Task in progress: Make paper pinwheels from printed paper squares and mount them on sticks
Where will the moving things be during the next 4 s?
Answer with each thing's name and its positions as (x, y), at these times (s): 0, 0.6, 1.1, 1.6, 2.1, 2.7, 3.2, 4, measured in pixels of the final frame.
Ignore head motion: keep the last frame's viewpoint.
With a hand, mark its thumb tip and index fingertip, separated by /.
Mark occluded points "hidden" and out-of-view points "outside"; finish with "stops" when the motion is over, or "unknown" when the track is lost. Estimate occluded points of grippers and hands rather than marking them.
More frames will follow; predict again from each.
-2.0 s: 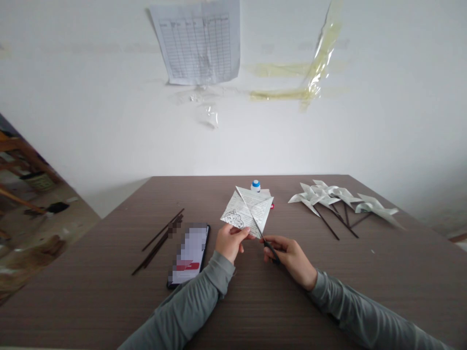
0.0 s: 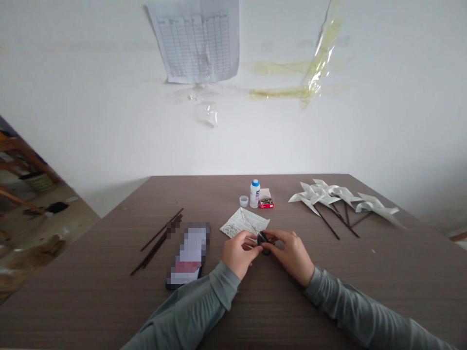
printed paper square: (245, 226) (245, 226) (245, 226) (245, 226) (249, 233) (251, 236) stops
black-handled scissors: (260, 237) (246, 227) (216, 212) stops
white glue bottle with blue top: (255, 193) (255, 193) (255, 193) (255, 193) (255, 193) (255, 193) (251, 196) (267, 214)
left hand: (262, 249)/(257, 242) (245, 243)/(240, 234) (211, 223)/(211, 217) (206, 218)/(209, 215) (237, 239)/(243, 234) (242, 249)/(245, 243) (239, 250)/(243, 243) (245, 254)/(244, 239)
right hand: (264, 243)/(258, 234) (269, 241)/(255, 233) (266, 248)/(255, 247) (266, 247)/(257, 247) (265, 246)/(258, 248) (270, 226)/(260, 218) (259, 199)/(245, 193) (255, 219)/(259, 220)

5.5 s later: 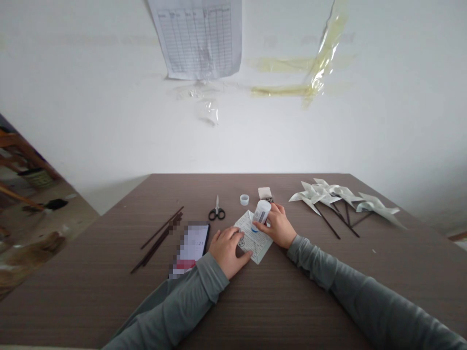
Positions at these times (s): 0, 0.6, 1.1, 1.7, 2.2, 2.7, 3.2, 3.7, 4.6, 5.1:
white glue bottle with blue top: (260, 215) (269, 202) (255, 192) stops
left hand: (244, 253)/(245, 238) (241, 252)/(243, 238) (241, 251)/(241, 236) (240, 250)/(241, 236) (241, 249)/(243, 236) (242, 250)/(243, 236) (243, 249)/(245, 234) (246, 250)/(252, 235) (247, 250)/(254, 235) (246, 248)/(252, 230)
right hand: (248, 222)/(260, 226) (272, 204)/(262, 197) (255, 195)/(246, 192) (260, 205)/(251, 197) (260, 254)/(255, 248) (264, 239)/(255, 242) (257, 232)/(255, 235) stops

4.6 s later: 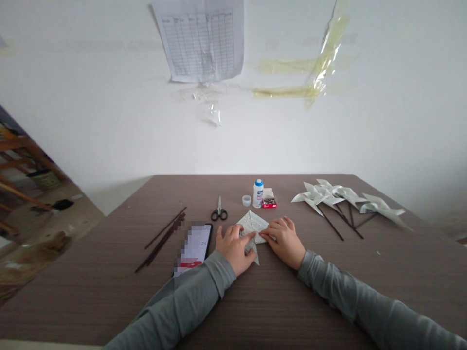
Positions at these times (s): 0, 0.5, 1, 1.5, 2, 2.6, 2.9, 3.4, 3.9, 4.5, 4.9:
left hand: (249, 251)/(256, 236) (247, 249)/(254, 231) (249, 250)/(254, 234) (248, 249)/(254, 235) (248, 250)/(255, 234) (249, 250)/(254, 232) (247, 247)/(253, 233) (243, 245)/(248, 228) (237, 246)/(250, 228) (248, 247)/(255, 240) (245, 247)/(254, 241)
right hand: (261, 234)/(256, 239) (261, 234)/(256, 238) (260, 236)/(255, 236) (259, 238)/(252, 238) (260, 238)/(254, 237) (259, 239)/(252, 238) (259, 239)/(252, 237) (260, 239)/(252, 238) (275, 232)/(259, 228) (273, 239)/(255, 237) (272, 239)/(256, 238)

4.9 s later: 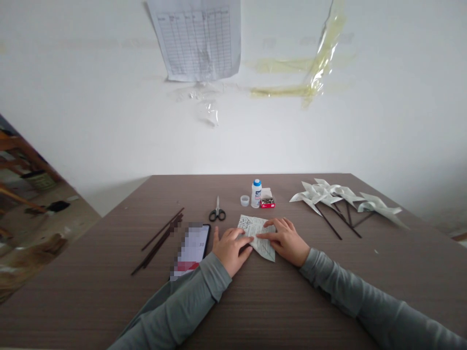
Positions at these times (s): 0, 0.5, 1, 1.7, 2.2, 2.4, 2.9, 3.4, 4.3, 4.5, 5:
white glue bottle with blue top: (256, 193) (256, 193) (255, 194) (269, 205) (258, 218) (259, 219) (265, 213) (266, 205) (256, 194) stops
right hand: (271, 238)/(254, 238) (271, 205)/(258, 196) (265, 199)/(247, 192) (261, 211)/(266, 214) (252, 225)/(259, 228) (251, 225)/(260, 230) (255, 221)/(257, 218) (272, 209)/(260, 199) (260, 197)/(248, 191) (262, 200)/(249, 194) (264, 251)/(254, 244)

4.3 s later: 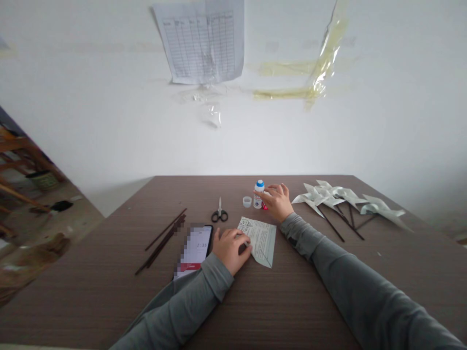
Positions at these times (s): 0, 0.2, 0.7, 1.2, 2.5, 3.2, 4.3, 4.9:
left hand: (246, 247)/(250, 246) (244, 247)/(250, 244) (246, 246)/(251, 242) (249, 246)/(250, 244) (251, 248)/(253, 239) (252, 247)/(257, 238) stops
right hand: (263, 198)/(251, 192) (264, 201)/(252, 195) (266, 250)/(257, 243) (270, 246)/(258, 245) (263, 238)/(256, 239) (264, 238)/(255, 239) stops

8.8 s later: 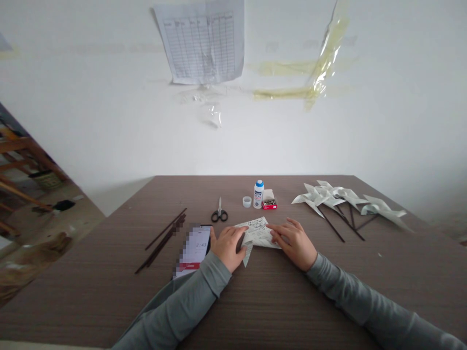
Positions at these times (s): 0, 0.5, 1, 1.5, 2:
right hand: (272, 231)/(259, 228) (274, 240)/(257, 230) (274, 232)/(260, 223) (261, 208)/(249, 200) (264, 202)/(251, 190)

